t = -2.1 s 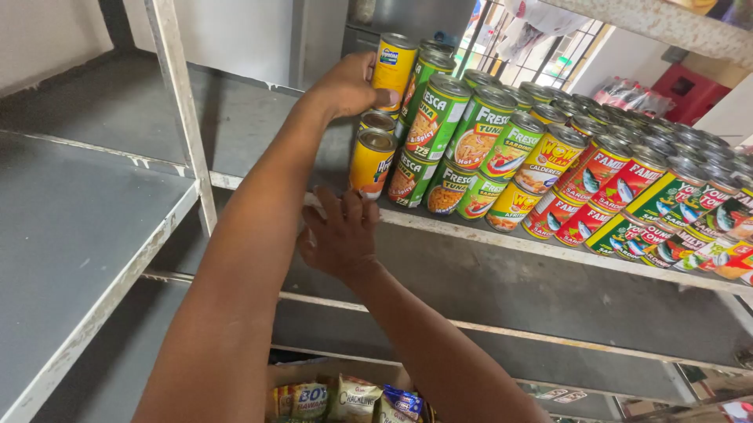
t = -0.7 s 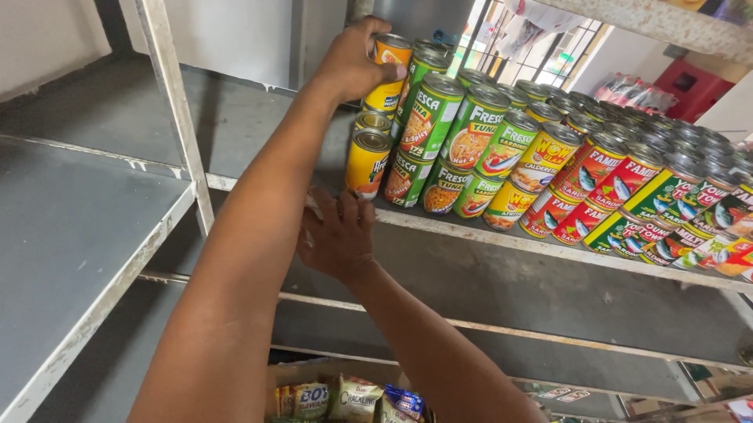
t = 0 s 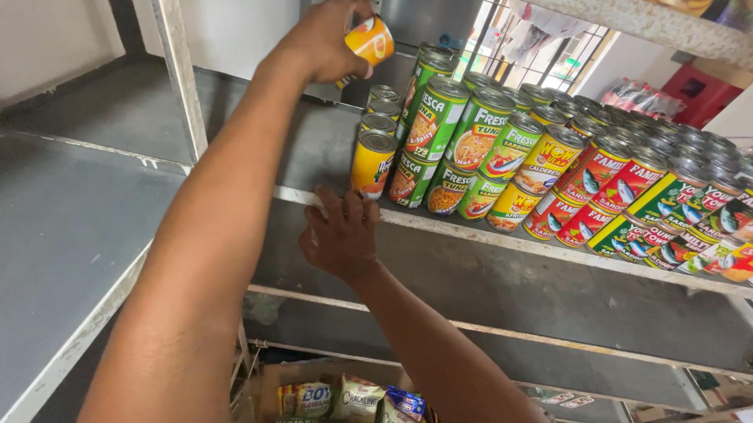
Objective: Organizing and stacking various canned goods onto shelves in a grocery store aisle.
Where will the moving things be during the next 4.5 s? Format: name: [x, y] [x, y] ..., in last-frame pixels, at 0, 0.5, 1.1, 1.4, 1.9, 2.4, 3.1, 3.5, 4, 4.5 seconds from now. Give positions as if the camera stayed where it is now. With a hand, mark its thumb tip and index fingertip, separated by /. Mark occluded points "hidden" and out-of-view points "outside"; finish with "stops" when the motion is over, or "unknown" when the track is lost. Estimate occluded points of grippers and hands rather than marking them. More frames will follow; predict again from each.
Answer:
yellow-orange Argentina can: [366, 47] [382, 90] [387, 103] [386, 104] [397, 71] [397, 74] [372, 57] [355, 111] stops
left hand: [366, 75]/[363, 19] [395, 97]/[393, 21] [386, 138]/[385, 74] [386, 136]/[379, 66] [403, 95]/[379, 23] [410, 94]/[381, 32] [377, 79]/[357, 39] [357, 130]/[348, 99] [327, 138]/[326, 112] [278, 312]/[269, 281]

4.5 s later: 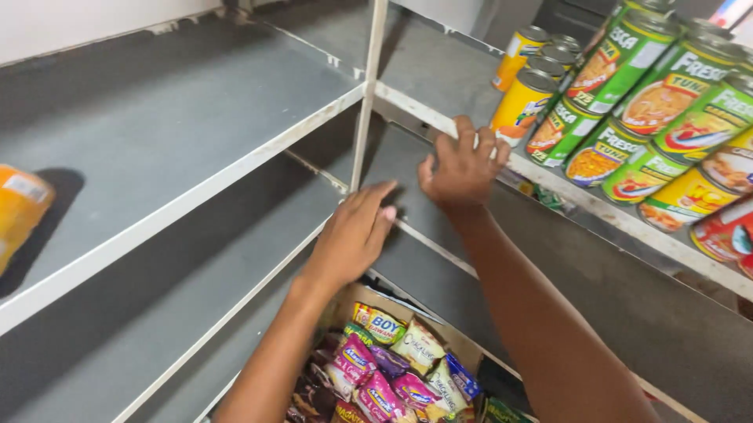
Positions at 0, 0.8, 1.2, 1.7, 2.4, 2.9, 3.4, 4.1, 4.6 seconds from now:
yellow-orange Argentina can: [18, 215] [18, 215] [18, 215] outside outside hidden hidden hidden hidden
left hand: [389, 210]/[390, 183] outside outside outside unknown
right hand: [429, 160]/[442, 142] [428, 147]/[438, 139] [27, 164]/[70, 111] outside outside unknown

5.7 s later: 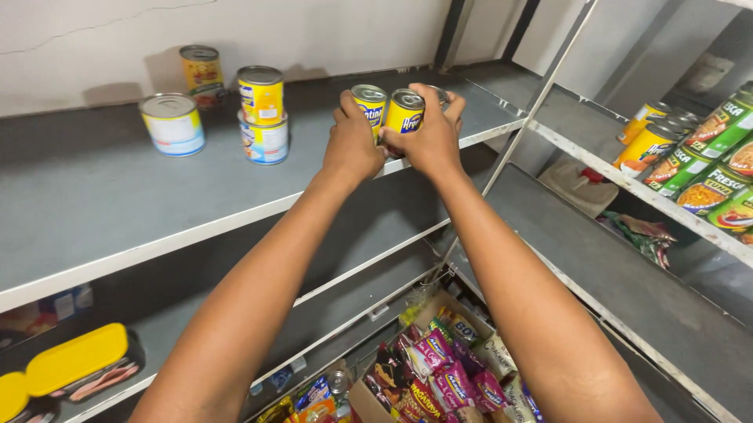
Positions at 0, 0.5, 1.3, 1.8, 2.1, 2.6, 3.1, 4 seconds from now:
yellow-orange Argentina can: [438, 100] [480, 83] [495, 95] [551, 98] [574, 106] [595, 112] [610, 121] [632, 139]
yellow Argentina corned beef can: [368, 112] [427, 83] [432, 84] [440, 90] stops
yellow Argentina corned beef can: [404, 118] [452, 96] stops
left hand: [386, 148]/[343, 91] [452, 124]/[398, 69] [426, 131]/[402, 69] [426, 124]/[400, 64] [422, 118]/[405, 66] [585, 133]/[559, 113] [612, 142]/[594, 123] [616, 160]/[614, 137]
right hand: [384, 136]/[415, 87] [440, 115]/[466, 67] [493, 96]/[500, 63] [567, 91]/[554, 96] [608, 100]/[572, 110] [607, 126]/[596, 127] [629, 197]/[635, 188] [629, 194]/[636, 192]

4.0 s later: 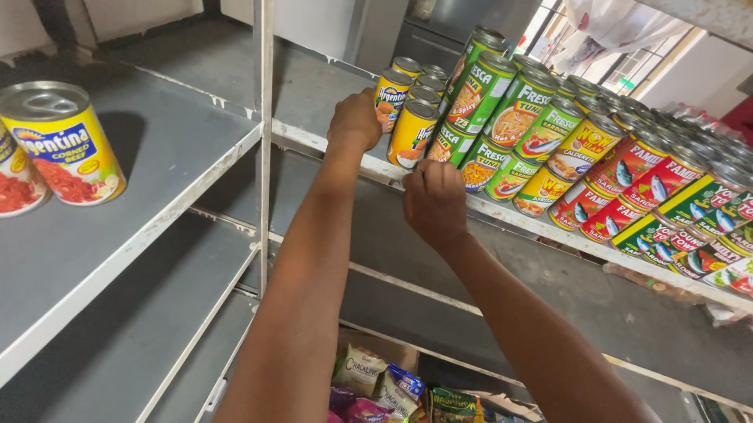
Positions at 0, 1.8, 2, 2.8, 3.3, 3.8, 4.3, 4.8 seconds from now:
yellow Argentina corned beef can: [12, 174] [12, 174] outside [223, 133] [343, 123] [355, 120] hidden hidden
yellow Argentina corned beef can: [65, 145] [65, 145] [63, 138] [291, 92] [375, 97] [385, 107] [375, 132] [381, 121]
left hand: [386, 130]/[375, 100] [120, 113]/[18, 72] [61, 122]/[11, 74] [315, 76]/[262, 35] [394, 84]/[364, 64] [410, 71]/[371, 53] [417, 68]/[389, 40] [378, 76]/[372, 57]

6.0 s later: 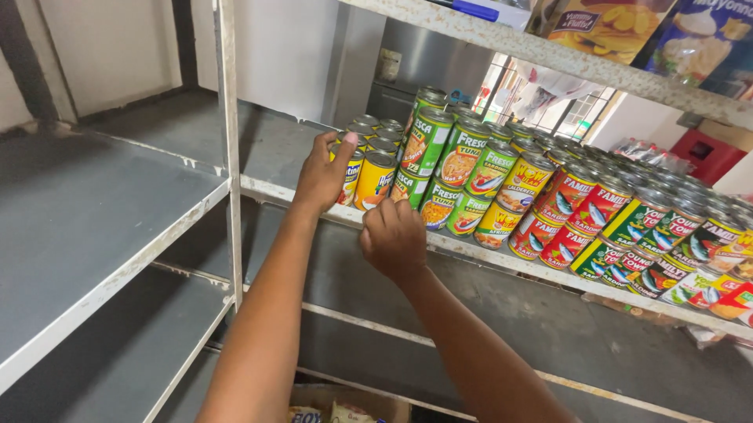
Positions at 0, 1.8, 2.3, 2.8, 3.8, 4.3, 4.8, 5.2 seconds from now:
right hand: [365, 232]/[371, 224] [355, 218]/[364, 216] outside unknown

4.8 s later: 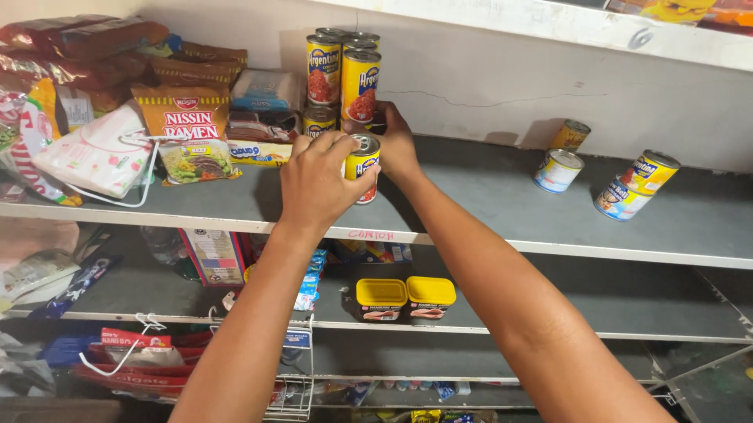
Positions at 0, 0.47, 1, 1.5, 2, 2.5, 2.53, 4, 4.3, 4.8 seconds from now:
yellow Argentina corned beef can: [333, 167] [338, 179] [448, 172] outside outside hidden hidden outside stops
yellow Argentina corned beef can: [362, 168] [365, 173] [488, 150] outside outside outside outside hidden outside outside
yellow Argentina corned beef can: [360, 86] [389, 95] [594, 129] outside outside outside outside outside outside outside
yellow Argentina corned beef can: [358, 127] [387, 153] [568, 176] outside outside outside outside outside outside outside
left hand: [375, 170]/[355, 145] [378, 171]/[356, 149] [494, 157]/[479, 134] outside outside outside outside outside outside outside
right hand: [344, 126]/[363, 109] [375, 135]/[388, 117] [561, 170]/[581, 138] outside outside outside outside outside outside outside

